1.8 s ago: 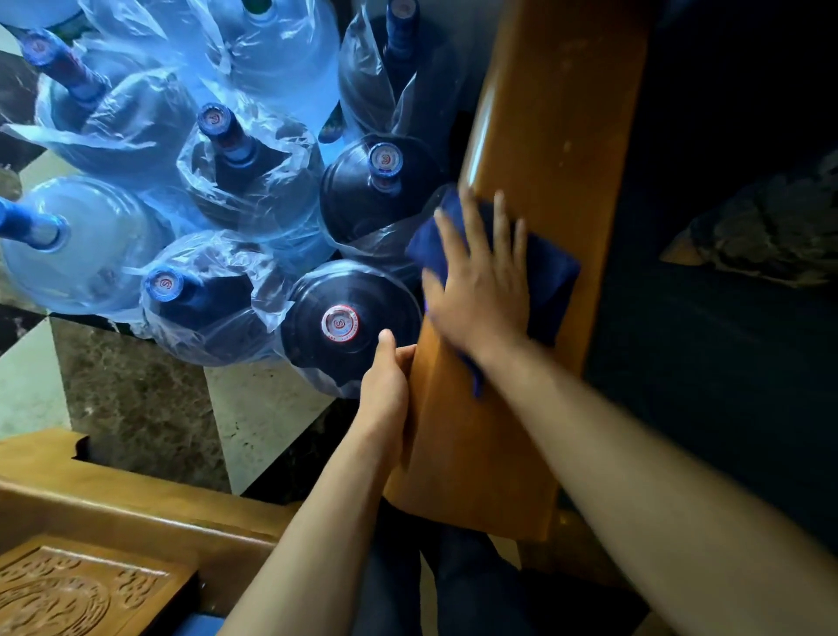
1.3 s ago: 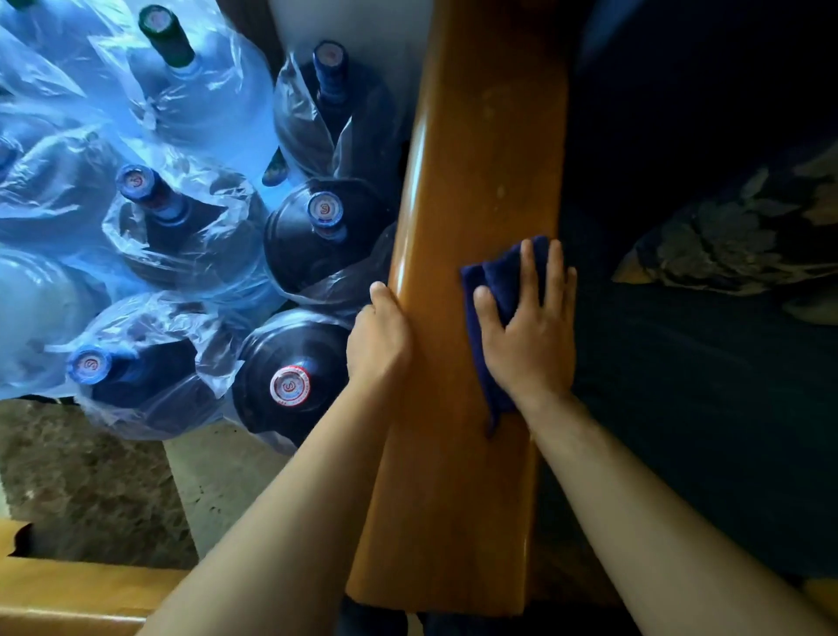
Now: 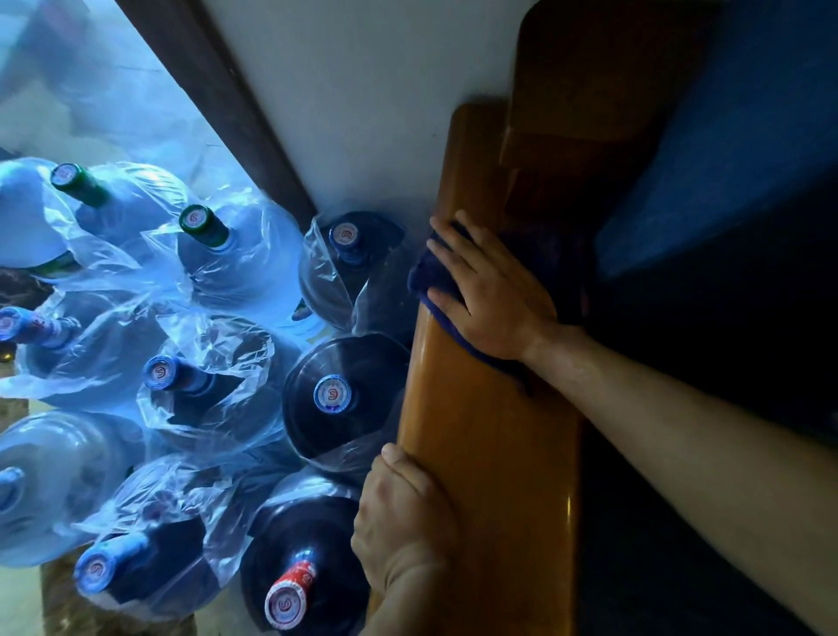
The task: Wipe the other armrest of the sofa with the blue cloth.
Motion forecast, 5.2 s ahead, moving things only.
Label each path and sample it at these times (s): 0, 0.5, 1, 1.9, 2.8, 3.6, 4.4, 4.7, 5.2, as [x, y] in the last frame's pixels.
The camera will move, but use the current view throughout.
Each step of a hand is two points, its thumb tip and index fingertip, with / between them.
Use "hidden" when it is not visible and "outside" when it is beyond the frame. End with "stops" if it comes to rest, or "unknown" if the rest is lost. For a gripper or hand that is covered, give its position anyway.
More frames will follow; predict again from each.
blue cloth: [495, 291] [449, 259] [471, 533] outside outside outside hidden hidden hidden
right hand: [433, 287]/[438, 238] [404, 304]/[433, 300] [403, 607]/[376, 539] outside outside outside unknown

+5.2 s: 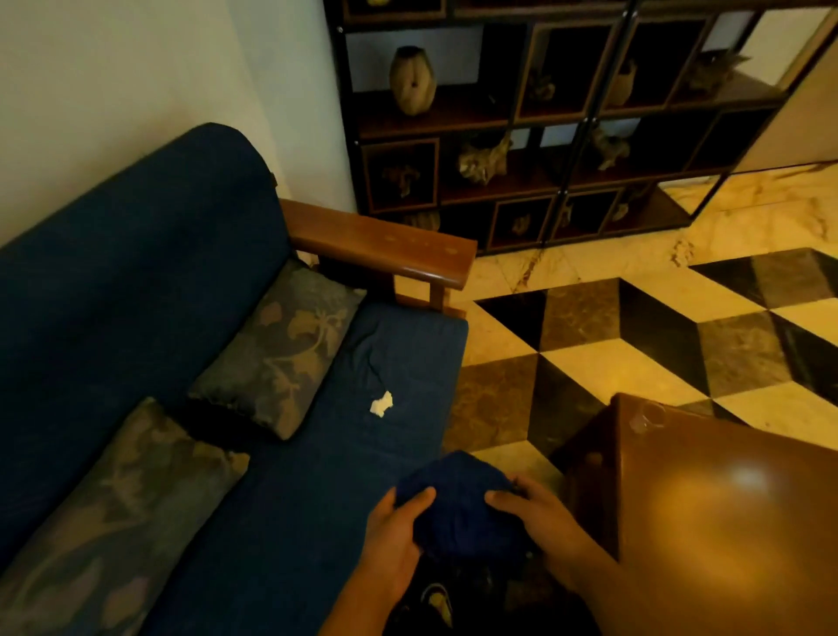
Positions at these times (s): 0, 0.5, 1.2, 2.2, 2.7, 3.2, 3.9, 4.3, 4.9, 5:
blue cloth: [461, 509] [481, 329] [455, 272] [422, 247] [449, 267] [407, 244] [374, 250] [402, 249] [333, 231] [349, 236]
left hand: [437, 498]/[434, 487] [472, 320]/[466, 304] [439, 272]/[433, 271] [401, 262]/[396, 275] [401, 264]/[387, 286] [379, 260]/[374, 274] [337, 257]/[346, 266] [345, 251]/[350, 261] [296, 247]/[307, 259] [296, 244]/[306, 257]
right hand: [487, 500]/[487, 494] [505, 308]/[505, 307] [474, 270]/[477, 264] [415, 234]/[426, 247] [428, 287]/[434, 263] [397, 240]/[406, 232] [357, 272]/[356, 247] [384, 265]/[386, 245] [323, 244]/[320, 230] [340, 250]/[334, 236]

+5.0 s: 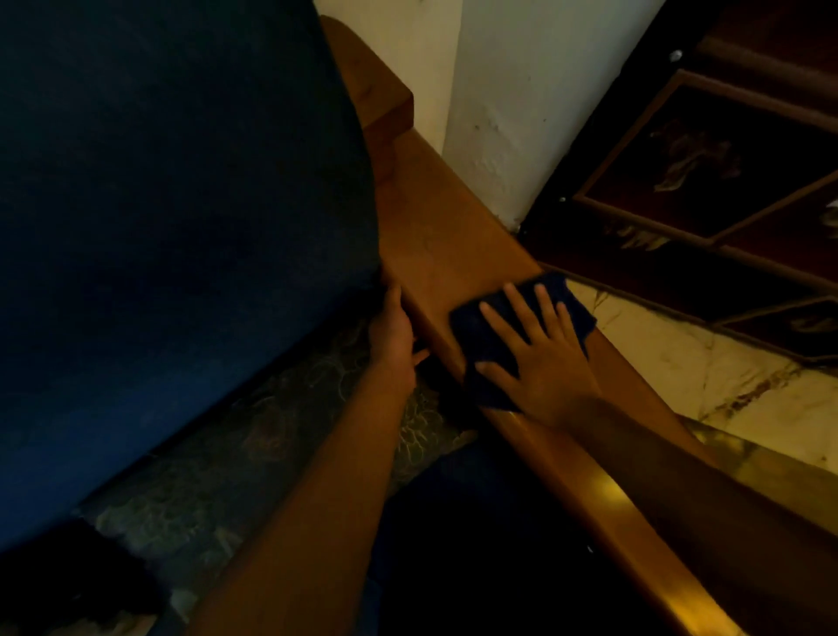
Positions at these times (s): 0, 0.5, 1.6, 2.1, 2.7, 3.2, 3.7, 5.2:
blue cloth: [517, 334] [445, 213] [653, 469] [454, 209] [488, 247] [735, 558] [763, 533] [760, 613]
left hand: [399, 285]/[411, 300] [382, 280]/[388, 289] [452, 329]/[430, 360] unknown
right hand: [479, 363]/[486, 306] [399, 236]/[411, 192] [570, 495]/[615, 429] [434, 180]/[469, 192] [486, 244]/[512, 233] [669, 554]/[713, 505] [768, 515]/[766, 517] outside/[748, 591]

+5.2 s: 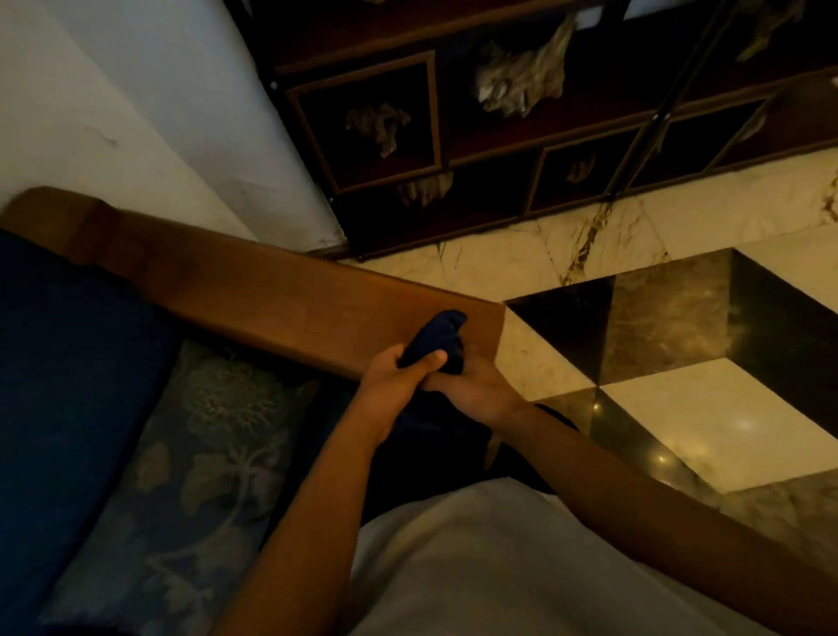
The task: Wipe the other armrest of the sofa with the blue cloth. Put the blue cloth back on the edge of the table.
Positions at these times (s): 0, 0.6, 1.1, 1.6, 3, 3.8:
blue cloth: [435, 348] [836, 290] outside outside hidden hidden
left hand: [439, 353]/[435, 352] outside/[818, 261] outside outside unknown
right hand: [416, 375]/[430, 341] outside outside outside unknown

